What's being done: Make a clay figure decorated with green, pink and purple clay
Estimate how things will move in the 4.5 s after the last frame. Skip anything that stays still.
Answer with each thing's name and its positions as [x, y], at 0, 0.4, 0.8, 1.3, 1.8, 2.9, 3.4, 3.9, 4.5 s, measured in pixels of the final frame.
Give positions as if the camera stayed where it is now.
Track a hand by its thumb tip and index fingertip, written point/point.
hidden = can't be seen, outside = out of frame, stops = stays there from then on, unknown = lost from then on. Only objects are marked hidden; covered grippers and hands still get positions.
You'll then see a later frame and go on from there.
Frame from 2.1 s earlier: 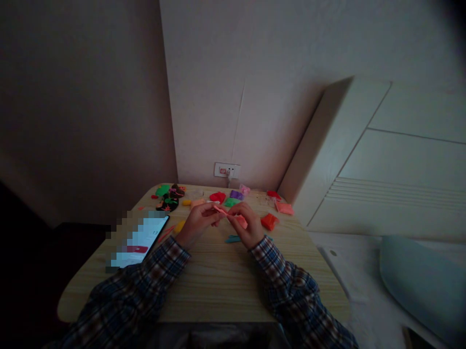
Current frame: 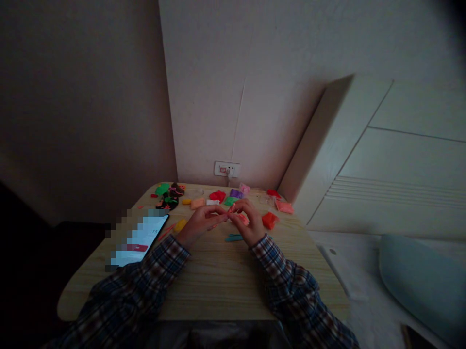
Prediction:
strip of salmon pink clay: [231, 210] [232, 213] [234, 212] [235, 209] [235, 208] [237, 205] stops

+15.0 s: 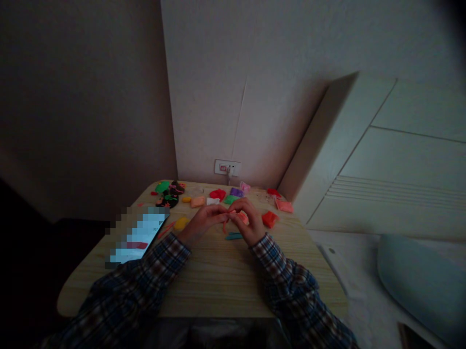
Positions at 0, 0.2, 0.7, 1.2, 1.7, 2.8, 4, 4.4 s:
strip of salmon pink clay: [229, 216] [232, 215] [232, 213] [230, 214] [230, 209] [230, 211] [228, 209] [224, 208]
left hand: [231, 217]/[232, 218] [232, 218]/[235, 217] [232, 221]/[233, 219] [231, 215]/[230, 220] [229, 210]/[232, 215] [228, 211]/[227, 211] [227, 210]/[224, 210] [226, 208]/[224, 212]
right hand: [230, 214]/[229, 214] [234, 210]/[233, 214] [233, 210]/[233, 210] [238, 207]/[236, 210] [234, 209]/[234, 200] [231, 210]/[232, 213] [230, 209]/[229, 213] [227, 213]/[225, 219]

